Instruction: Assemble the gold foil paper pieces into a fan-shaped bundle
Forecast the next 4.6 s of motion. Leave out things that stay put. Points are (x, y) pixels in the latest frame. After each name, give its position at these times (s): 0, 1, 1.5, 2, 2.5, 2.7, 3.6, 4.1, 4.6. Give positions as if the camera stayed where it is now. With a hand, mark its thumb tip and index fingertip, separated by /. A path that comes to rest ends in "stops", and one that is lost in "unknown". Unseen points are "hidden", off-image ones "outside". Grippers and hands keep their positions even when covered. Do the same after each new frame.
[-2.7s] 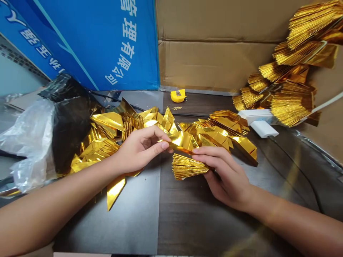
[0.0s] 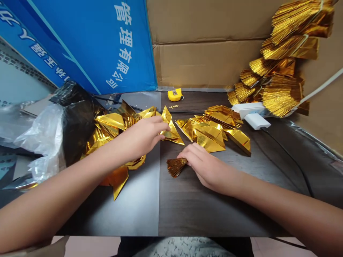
fan-shaped gold foil bundle: (177, 166) (178, 168) (178, 171) (182, 161) (181, 166) stops
folded gold foil piece: hidden (163, 131) (177, 130) (179, 148) (180, 154) (179, 157) hidden hidden hidden
left hand: (163, 135)/(168, 134) (160, 135)/(161, 134) (183, 137)/(178, 135) (185, 150)/(183, 156) (178, 157)/(183, 158) (176, 159)/(178, 161) (177, 159)/(176, 164) (168, 142)/(170, 141) (174, 132)/(172, 120)
right hand: (193, 162)/(178, 163) (194, 163)/(179, 163) (193, 164)/(179, 165) (196, 157)/(183, 154) (192, 162)/(178, 161) (192, 163)/(176, 156) (195, 163)/(180, 162) stops

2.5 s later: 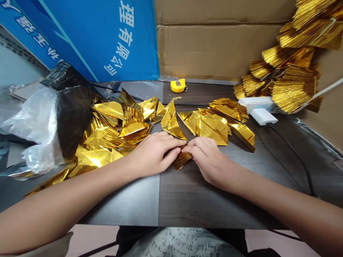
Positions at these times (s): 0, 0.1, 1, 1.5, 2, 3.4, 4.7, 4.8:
folded gold foil piece: (176, 128) (176, 128) (176, 128) (176, 128) (175, 132) (184, 142) hidden hidden
left hand: (179, 149)/(184, 151) (178, 152)/(180, 154) (178, 152)/(177, 157) (169, 134)/(171, 133) (175, 124)/(174, 111) (180, 145)/(182, 147) (179, 153)/(178, 155) (178, 153)/(178, 155)
right hand: (194, 155)/(180, 154) (194, 156)/(178, 148) (197, 157)/(181, 155) (198, 156)/(181, 156) (197, 156)/(182, 156) (194, 156)/(179, 152) (197, 156)/(177, 138) (197, 156)/(178, 137)

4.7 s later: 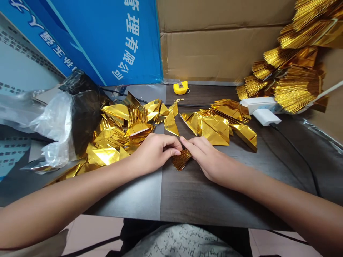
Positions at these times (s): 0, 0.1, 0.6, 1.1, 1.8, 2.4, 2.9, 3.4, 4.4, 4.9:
fan-shaped gold foil bundle: (182, 159) (182, 159) (183, 158) (186, 151) (181, 175) (183, 179) (183, 179) (184, 179) (186, 176) (186, 168)
folded gold foil piece: hidden hidden hidden hidden hidden hidden hidden hidden (226, 125) (177, 144)
left hand: (180, 152)/(180, 154) (180, 151)/(180, 154) (181, 149)/(179, 154) (186, 158)/(179, 151) (208, 135)/(217, 137) (222, 135)/(223, 137) (221, 124)/(221, 127) (223, 129)/(221, 133) (224, 115)/(222, 124) (172, 149)/(175, 149)
right hand: (198, 155)/(178, 137) (198, 155)/(179, 136) (196, 154)/(177, 139) (194, 154)/(177, 140) (190, 172)/(180, 167) (193, 174)/(183, 171) (195, 173)/(184, 171) (195, 173)/(183, 170) (197, 171)/(185, 170) (199, 164)/(185, 161)

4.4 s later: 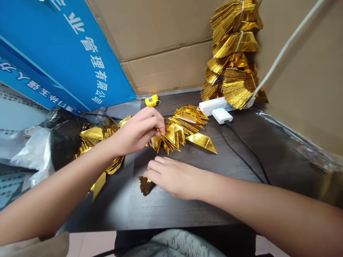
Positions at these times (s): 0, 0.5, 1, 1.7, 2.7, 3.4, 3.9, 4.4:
fan-shaped gold foil bundle: (147, 185) (148, 177) (150, 175) (149, 172) (148, 173) (145, 169) (141, 170) (143, 166)
folded gold foil piece: (164, 136) (139, 157) (144, 156) (140, 156) (139, 156) (143, 156) hidden hidden
left hand: (158, 128)/(162, 135) (135, 162)/(137, 162) (137, 165)/(140, 165) (134, 164)/(140, 164) (136, 158)/(137, 158) (138, 159)/(144, 154) (139, 162)/(146, 160) (136, 162)/(142, 159)
right hand: (157, 178)/(148, 179) (159, 172)/(147, 171) (164, 170)/(147, 170) (166, 170)/(141, 163) (164, 170)/(139, 163) (159, 170)/(140, 160) (152, 169)/(140, 168) (154, 168)/(140, 159)

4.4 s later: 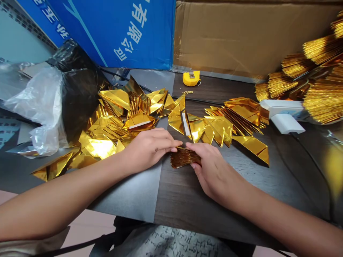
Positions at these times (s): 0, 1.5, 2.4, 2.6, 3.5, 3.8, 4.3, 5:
fan-shaped gold foil bundle: (184, 157) (182, 156) (183, 155) (184, 154) (190, 153) (190, 153) (190, 154) (181, 158)
left hand: (178, 150)/(184, 149) (184, 179)/(184, 144) (196, 192)/(183, 136) (196, 189)/(184, 136) (184, 159)/(180, 148) (184, 158)/(184, 144) (183, 159)/(179, 152) (171, 118)/(180, 114)
right hand: (195, 162)/(183, 148) (196, 160)/(180, 139) (193, 163)/(179, 138) (194, 162)/(179, 137) (191, 163)/(192, 138) (191, 164)/(192, 140) (191, 161)/(188, 152) (192, 159)/(186, 160)

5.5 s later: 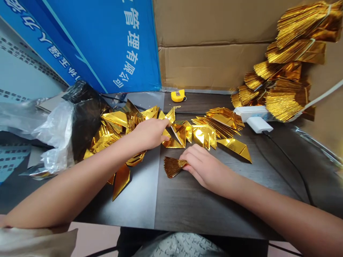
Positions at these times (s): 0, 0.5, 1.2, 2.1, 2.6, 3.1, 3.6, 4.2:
folded gold foil piece: (177, 133) (176, 131) (187, 152) (180, 156) hidden hidden hidden hidden
left hand: (167, 137)/(167, 127) (164, 136)/(170, 139) (179, 153)/(190, 144) (174, 158)/(178, 161) (173, 157)/(175, 160) (172, 163)/(178, 165) (170, 162)/(173, 164) (167, 163)/(169, 166)
right hand: (184, 164)/(180, 165) (183, 168)/(178, 171) (186, 167)/(179, 166) (185, 169)/(174, 155) (184, 168)/(176, 152) (185, 168)/(175, 158) (184, 169)/(174, 155) (186, 168)/(176, 167)

